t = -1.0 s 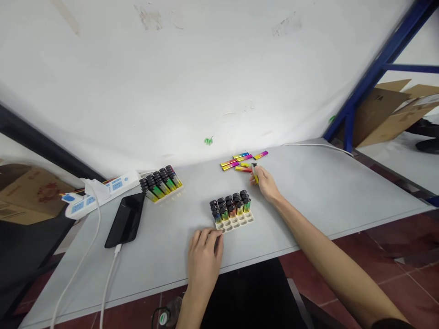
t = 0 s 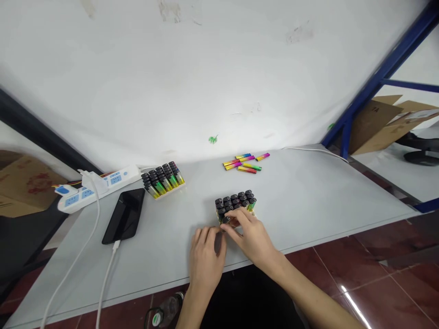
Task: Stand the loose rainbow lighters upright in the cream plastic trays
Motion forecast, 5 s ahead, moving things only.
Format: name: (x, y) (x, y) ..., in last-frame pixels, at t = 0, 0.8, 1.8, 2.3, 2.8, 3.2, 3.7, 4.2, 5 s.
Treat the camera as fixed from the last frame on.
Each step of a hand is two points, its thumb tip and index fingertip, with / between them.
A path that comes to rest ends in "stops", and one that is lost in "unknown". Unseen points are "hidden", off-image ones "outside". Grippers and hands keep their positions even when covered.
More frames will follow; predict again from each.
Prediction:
red and yellow lighter: (247, 170) (247, 170) (264, 175) (264, 177) (263, 177) (262, 178) (257, 177) (236, 217) (229, 217)
right hand: (224, 225)/(223, 218) (259, 186)/(258, 192) (264, 164)/(260, 172) (262, 169)/(263, 180) (262, 167)/(262, 180) (261, 169)/(258, 181) (250, 179)/(252, 179) (232, 222)/(237, 214) (258, 172)/(258, 172)

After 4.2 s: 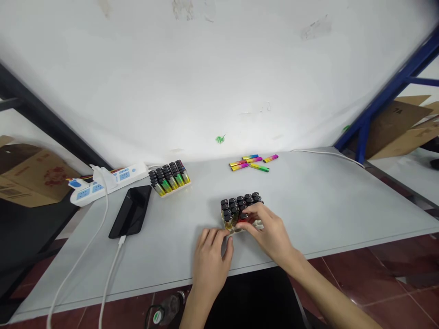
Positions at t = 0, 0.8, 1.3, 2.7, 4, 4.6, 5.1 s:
green and yellow lighter: (259, 167) (259, 167) (275, 171) (273, 175) (249, 216) (245, 217) (245, 217)
right hand: (239, 224)/(244, 216) (267, 174)/(267, 173) (277, 160)/(275, 164) (273, 165)/(273, 178) (252, 223)/(247, 215) (260, 175)/(258, 173) (240, 169)/(242, 159)

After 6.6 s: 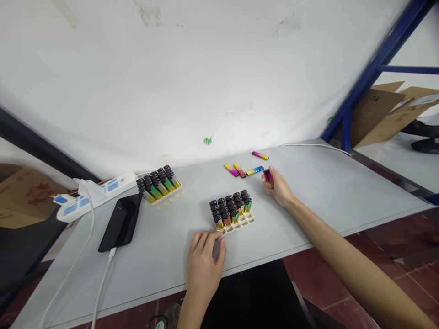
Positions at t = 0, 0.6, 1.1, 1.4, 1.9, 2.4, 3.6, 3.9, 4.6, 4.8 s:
magenta and yellow lighter: (268, 176) (271, 178) (270, 179) (265, 186) (246, 211) (243, 214) stops
magenta and yellow lighter: (260, 155) (260, 155) (260, 155) (260, 155) (260, 155) (260, 155) (260, 169) (263, 171) (271, 177) (272, 177)
right hand: (268, 167)/(266, 180) (270, 168)/(271, 184) (269, 169)/(270, 183) (264, 181)/(261, 186) (248, 214)/(246, 206) (253, 195)/(258, 195) (260, 173)/(257, 167) (266, 167)/(262, 169) (269, 169)/(271, 182) (269, 168)/(271, 181)

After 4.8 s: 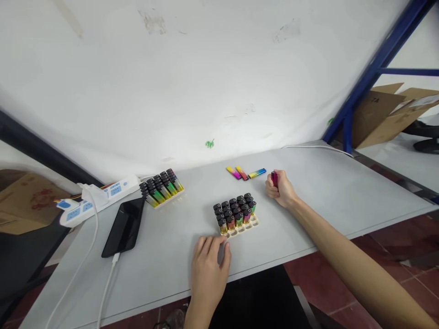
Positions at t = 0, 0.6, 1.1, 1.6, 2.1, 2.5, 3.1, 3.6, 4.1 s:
magenta and yellow lighter: (275, 179) (272, 181) (266, 198) (257, 214) stops
blue and yellow lighter: (257, 173) (257, 173) (257, 173) (257, 173) (257, 173) (274, 170) (276, 173) (276, 173) (269, 178)
right hand: (272, 170)/(274, 183) (270, 170)/(271, 185) (265, 198)/(265, 196) (259, 215)/(256, 210) (265, 178)/(262, 169) (273, 164)/(277, 168) (276, 165)/(277, 177) (276, 165)/(276, 177) (269, 175)/(267, 177)

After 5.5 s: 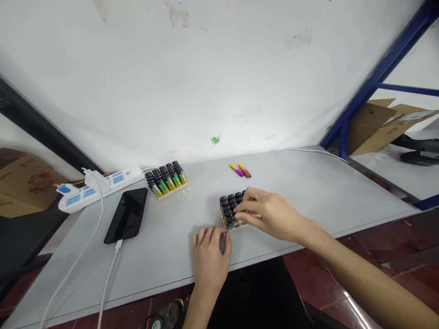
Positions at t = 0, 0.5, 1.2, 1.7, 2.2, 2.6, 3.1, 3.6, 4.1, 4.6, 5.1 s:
red and yellow lighter: (245, 170) (250, 172) (270, 173) (266, 171) (268, 176) (267, 178) (260, 179) (259, 219) (242, 218) stops
right hand: (240, 211)/(238, 211) (252, 178)/(252, 173) (273, 161)/(274, 166) (266, 164)/(262, 174) (267, 166)/(269, 181) (264, 170)/(268, 182) (256, 177)/(256, 181) (258, 226)/(257, 215) (241, 222)/(243, 217) (253, 192)/(263, 201) (242, 176)/(245, 174)

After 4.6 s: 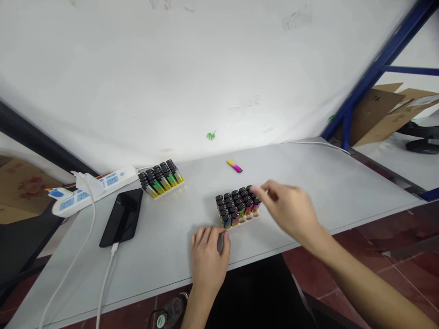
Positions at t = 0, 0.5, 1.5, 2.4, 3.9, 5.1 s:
cream plastic lighter tray: (239, 218) (239, 218) (239, 218) (239, 218) (239, 218) (227, 207)
purple and yellow lighter: (235, 166) (236, 169) (257, 168) (256, 169) (248, 217) hidden
right hand: (249, 191)/(260, 200) (240, 173)/(242, 170) (256, 159)/(256, 173) (257, 160)/(254, 173) (243, 221)/(243, 214) (209, 212)/(213, 188)

